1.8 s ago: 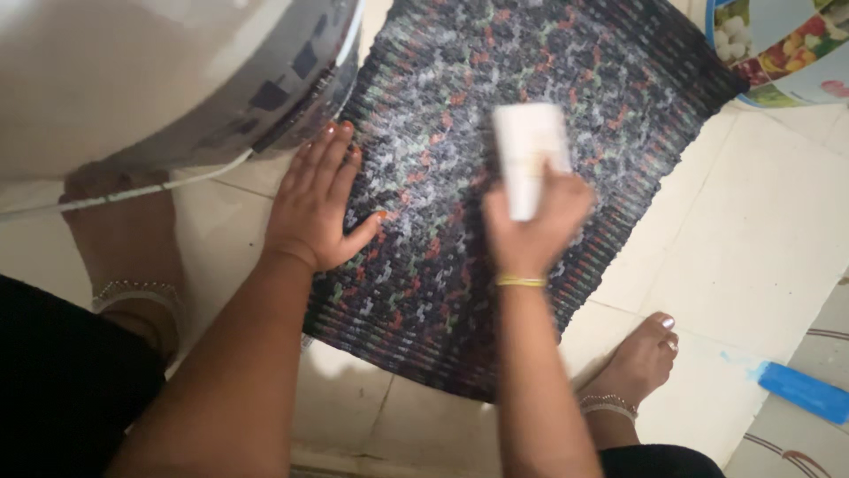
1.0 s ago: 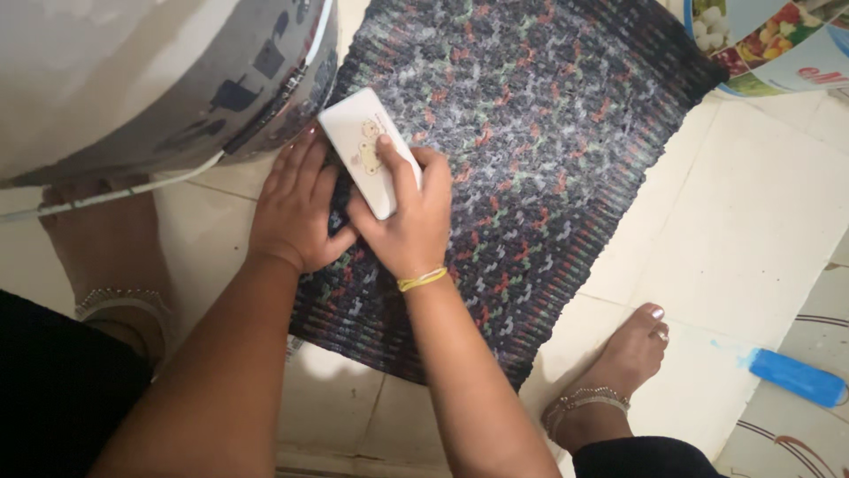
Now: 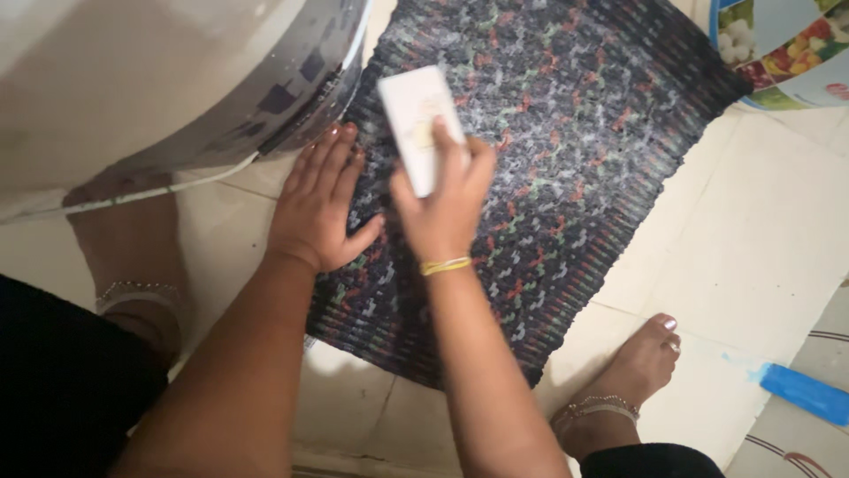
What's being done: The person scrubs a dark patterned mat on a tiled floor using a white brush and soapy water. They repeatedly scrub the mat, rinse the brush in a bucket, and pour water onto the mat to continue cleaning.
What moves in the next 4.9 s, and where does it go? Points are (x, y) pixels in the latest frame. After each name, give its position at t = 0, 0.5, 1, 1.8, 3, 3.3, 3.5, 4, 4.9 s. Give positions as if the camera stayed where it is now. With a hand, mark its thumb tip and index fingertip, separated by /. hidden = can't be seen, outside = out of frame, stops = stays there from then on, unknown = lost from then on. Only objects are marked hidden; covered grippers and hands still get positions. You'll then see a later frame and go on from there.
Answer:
white scrub brush: (423, 129) (681, 167) (454, 95) (503, 31) (523, 91) (632, 171) (603, 155) (505, 150) (565, 176)
right hand: (407, 169)/(450, 124) (646, 179)/(701, 178) (431, 135)/(479, 94) (479, 72)/(539, 38) (489, 125)/(542, 100) (602, 186)/(652, 181) (556, 170)/(622, 147) (479, 188)/(535, 132) (525, 203)/(583, 165)

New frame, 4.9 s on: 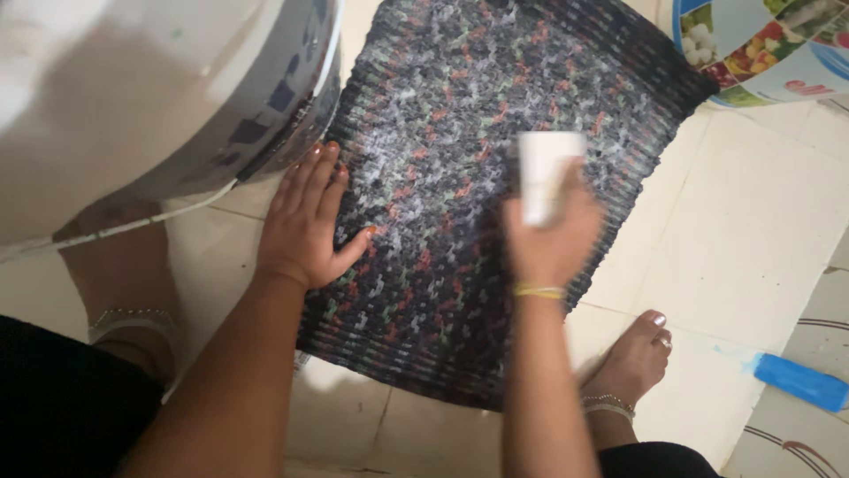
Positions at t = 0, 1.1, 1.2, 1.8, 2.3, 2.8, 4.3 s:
white scrub brush: (552, 178) (622, 216) (598, 218) (513, 251) (493, 258) (543, 246) (430, 299)
right hand: (514, 206)/(569, 167) (580, 228)/(642, 210) (557, 234)/(620, 214) (487, 283)/(538, 235) (466, 283)/(511, 241) (508, 283)/(559, 237) (432, 333)/(440, 267)

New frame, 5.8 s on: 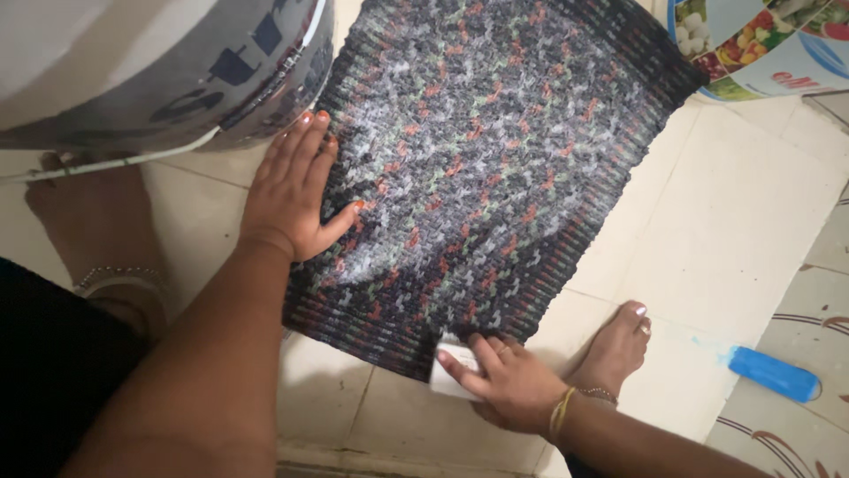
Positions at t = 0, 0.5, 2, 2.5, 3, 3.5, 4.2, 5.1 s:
white scrub brush: (460, 369) (567, 266) (469, 258) (492, 213) (378, 329) (370, 297) (362, 258) (373, 217)
left hand: (355, 206)/(331, 139) (355, 206)/(331, 139) (358, 204)/(334, 137) (352, 204)/(330, 137) (351, 204)/(330, 137) (349, 195)/(326, 135) (337, 183)/(330, 137) (341, 178)/(335, 135)
right hand: (481, 388)/(456, 343) (558, 309)/(566, 251) (469, 297)/(469, 238) (483, 256)/(477, 199) (403, 345)/(363, 308) (393, 330)/(364, 276) (380, 299)/(361, 238) (388, 247)/(381, 180)

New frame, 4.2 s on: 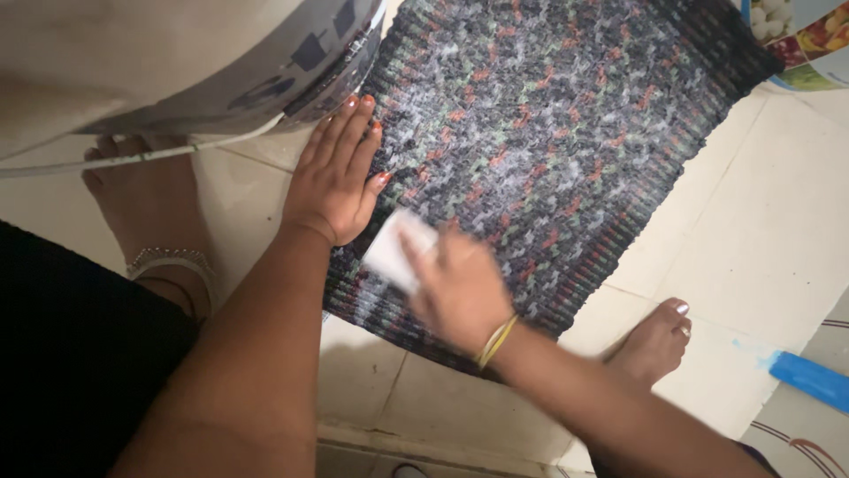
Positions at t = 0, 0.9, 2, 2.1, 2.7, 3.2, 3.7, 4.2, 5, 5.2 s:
white scrub brush: (405, 252) (417, 212) (669, 65) (708, 95) outside (678, 78) (597, 20) (509, 60) (558, 104) (457, 104)
right hand: (418, 293)/(406, 233) (429, 242)/(428, 175) (618, 93)/(694, 47) (660, 108)/(736, 83) (474, 25)/outside (625, 97)/(702, 83) (555, 66)/(619, 7) (476, 106)/(538, 44) (512, 132)/(586, 88) (439, 144)/(493, 77)

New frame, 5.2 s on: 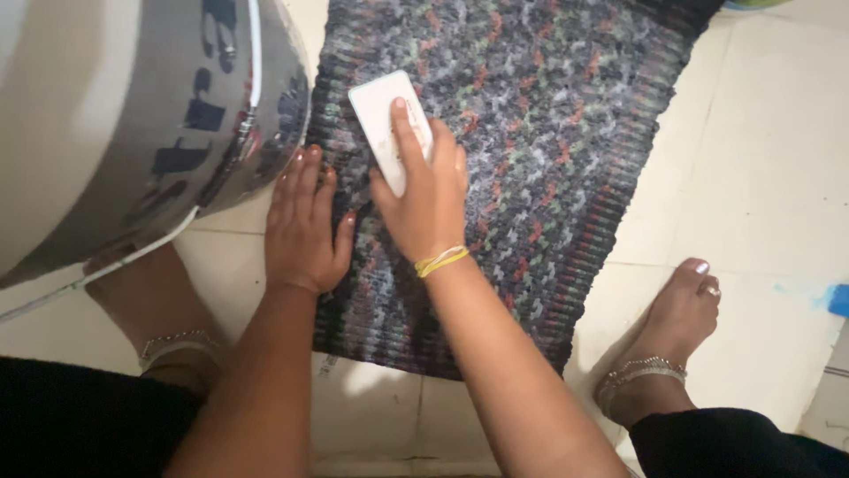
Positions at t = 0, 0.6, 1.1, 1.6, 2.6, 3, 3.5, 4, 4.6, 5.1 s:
white scrub brush: (393, 131) (580, 93) (571, 109) (435, 154) (440, 108) (659, 93) (416, 14) (615, 17) outside outside
left hand: (349, 215)/(331, 170) (351, 214)/(332, 169) (353, 216)/(335, 171) (358, 215)/(341, 170) (361, 212)/(345, 168) stops
right hand: (390, 172)/(416, 97) (538, 124)/(602, 70) (533, 148)/(582, 96) (427, 190)/(458, 138) (439, 148)/(476, 82) (613, 111)/(687, 82) (405, 72)/outside (559, 42)/(641, 15) outside (395, 5)/outside

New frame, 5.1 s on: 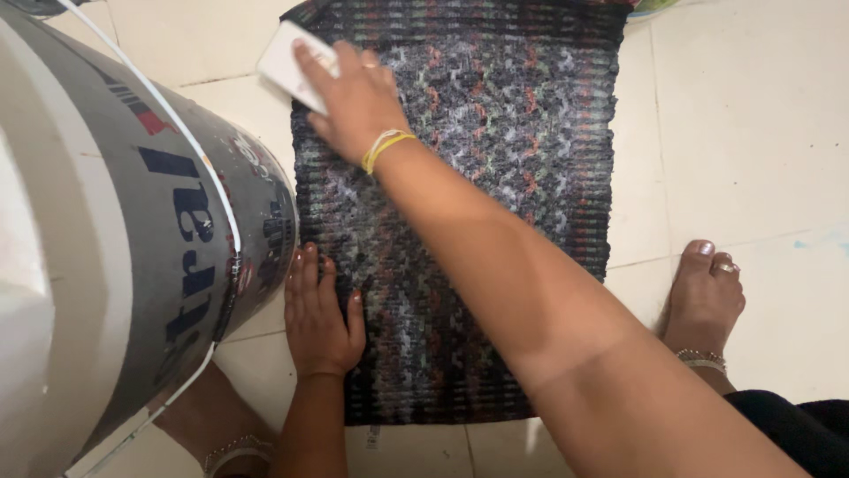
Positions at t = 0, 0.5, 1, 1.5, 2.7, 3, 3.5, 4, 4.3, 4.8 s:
white scrub brush: (301, 66) (573, 61) (381, 108) (504, 117) (359, 247) (578, 144) (400, 239) (587, 156) (413, 236) (568, 144)
right hand: (324, 113)/(315, 36) (530, 89)/(594, 42) (387, 160)/(394, 91) (475, 151)/(525, 96) (364, 290)/(369, 222) (541, 178)/(590, 137) (407, 262)/(423, 208) (556, 186)/(612, 124) (416, 265)/(425, 195) (541, 172)/(591, 111)

